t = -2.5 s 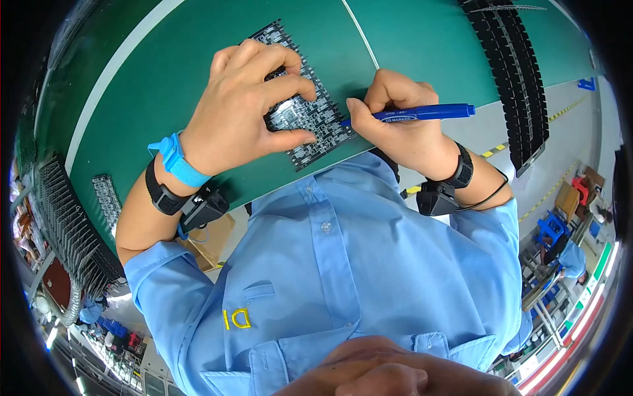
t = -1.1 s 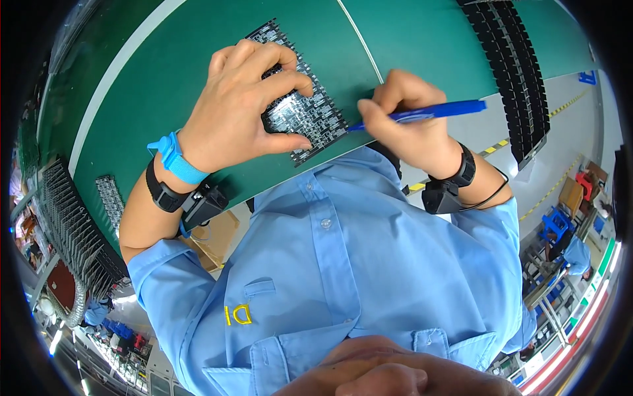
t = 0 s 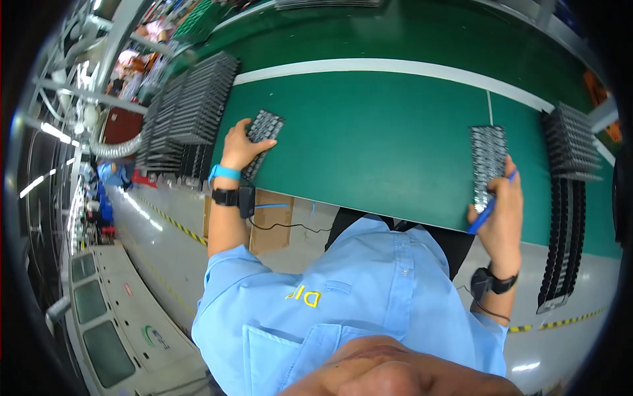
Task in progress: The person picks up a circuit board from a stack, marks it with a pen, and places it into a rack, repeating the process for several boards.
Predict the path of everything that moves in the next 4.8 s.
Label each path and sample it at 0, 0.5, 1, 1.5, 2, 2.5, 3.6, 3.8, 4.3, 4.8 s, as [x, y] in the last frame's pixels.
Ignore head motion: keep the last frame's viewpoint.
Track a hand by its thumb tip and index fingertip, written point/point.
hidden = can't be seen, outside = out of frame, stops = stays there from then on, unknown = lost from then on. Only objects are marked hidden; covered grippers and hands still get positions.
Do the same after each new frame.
blue marker pen: [492, 203] [508, 213] [429, 207] [457, 233] [458, 209] [475, 210] [468, 138] [465, 143] stops
black circuit board panel: [489, 166] [502, 174] [508, 166] stops
black circuit board panel: [260, 140] [258, 117] [426, 155] [416, 144] [415, 152] [436, 169] [431, 166] stops
left hand: [271, 141]/[246, 121] [281, 123]/[258, 97] [416, 130]/[428, 138] [427, 144]/[407, 152] [432, 147]/[429, 126] [427, 163]/[426, 127] [418, 163]/[418, 135] stops
right hand: [480, 207]/[495, 187] [477, 211]/[507, 194] [412, 222]/[424, 200] [438, 213]/[453, 218] [435, 206]/[455, 190] [446, 225]/[469, 195] [428, 132]/[445, 138] [429, 129]/[448, 139] unknown

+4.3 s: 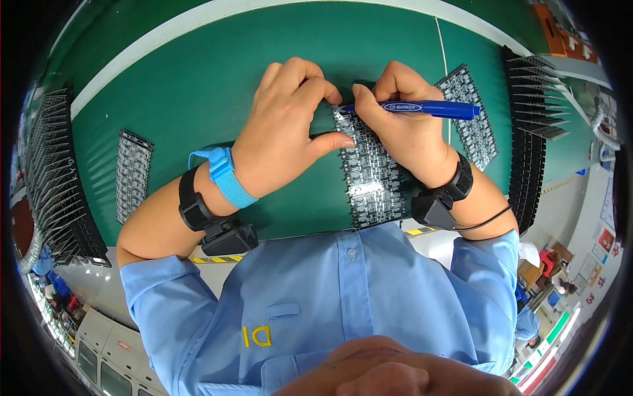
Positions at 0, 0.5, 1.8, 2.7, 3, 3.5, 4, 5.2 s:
blue marker pen: [415, 107] [415, 108] [422, 125] [431, 130] [425, 155] [424, 158] [422, 157] hidden
left hand: [340, 142]/[333, 99] [340, 141]/[334, 98] [340, 148]/[338, 97] [340, 149]/[338, 103] [336, 165]/[341, 111] [336, 173]/[341, 114] [335, 172]/[340, 115] [333, 169]/[341, 114]

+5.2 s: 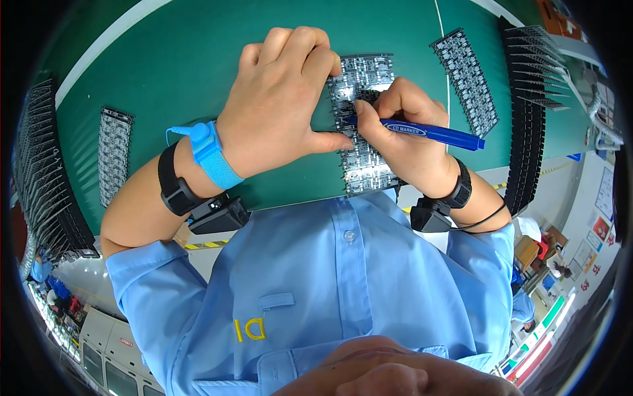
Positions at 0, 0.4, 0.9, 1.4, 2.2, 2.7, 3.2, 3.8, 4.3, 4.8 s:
blue marker pen: hidden [423, 141] [418, 142] [423, 156] [423, 157] [422, 170] [423, 169] [417, 182] stops

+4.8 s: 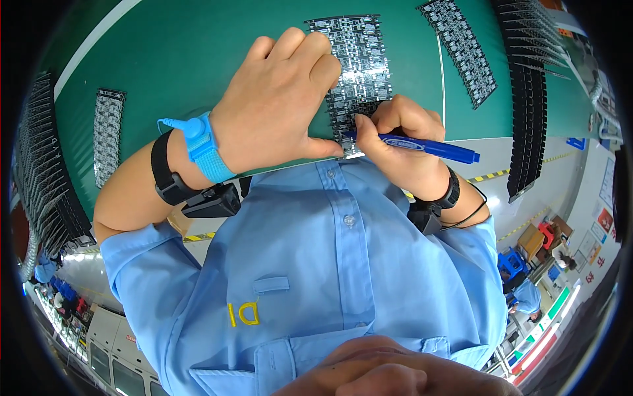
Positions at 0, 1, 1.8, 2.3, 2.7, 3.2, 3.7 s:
blue marker pen: [415, 145] [412, 159] [451, 34] [439, 35] [440, 36] [450, 41] [442, 49]
right hand: [358, 119]/[385, 134] [356, 136]/[384, 149] [393, 12]/[421, 31] [383, 13]/[411, 30] [382, 15]/[411, 31] [397, 18]/[423, 35] [383, 28]/[411, 44]

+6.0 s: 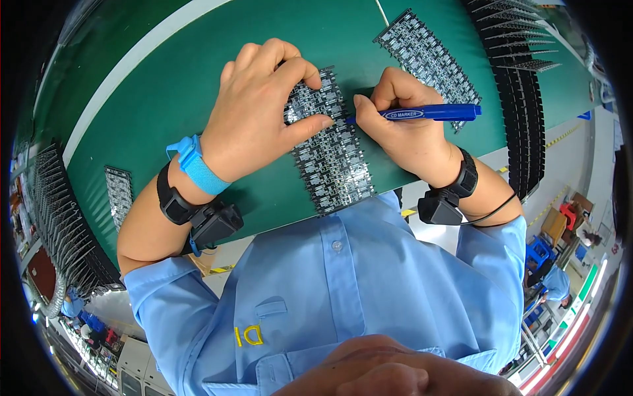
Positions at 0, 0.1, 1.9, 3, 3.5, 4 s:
blue marker pen: [417, 113] [424, 109] [423, 141] hidden [436, 152] [427, 169]
left hand: [317, 119]/[309, 85] [317, 119]/[309, 86] [310, 136]/[309, 91] [319, 152]/[317, 119] stops
right hand: [355, 102]/[386, 113] [361, 99]/[391, 111] [364, 126]/[394, 138] unknown

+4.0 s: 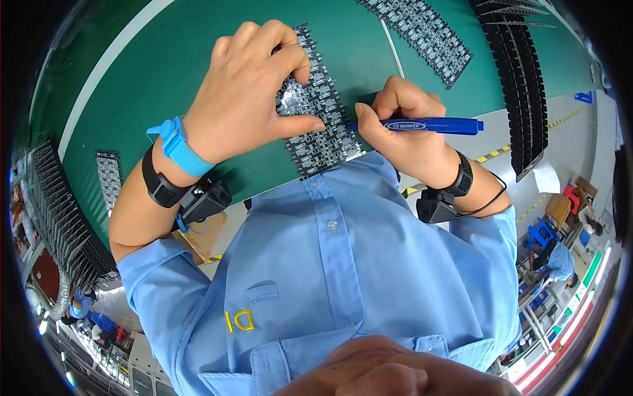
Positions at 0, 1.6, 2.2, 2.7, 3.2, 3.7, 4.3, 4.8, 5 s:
blue marker pen: [418, 125] [421, 133] [424, 143] [420, 149] [433, 122] [438, 56] [421, 100] [387, 115] [555, 99]
black circuit board panel: [417, 32] [417, 32] [417, 32] [417, 32] [417, 32] [406, 26] [364, 67] [342, 87] [525, 45]
black circuit board panel: [312, 102] [313, 105] [310, 103] [311, 106] [304, 99] [325, 105] [360, 79] [346, 97] [531, 51]
left hand: [301, 118]/[295, 77] [303, 125]/[299, 75] [296, 122]/[296, 73] [301, 125]/[302, 76] [269, 100]/[281, 32] [280, 118]/[314, 65] [328, 27]/outside [308, 107]/[295, 60] [284, 86]/[255, 25]
right hand: [357, 108]/[387, 120] [361, 120]/[392, 131] [366, 132]/[396, 143] [365, 134]/[394, 147] [396, 104]/[425, 85] [423, 49]/[452, 40] [408, 82]/[424, 92] [411, 101]/[414, 95] [556, 90]/[562, 86]

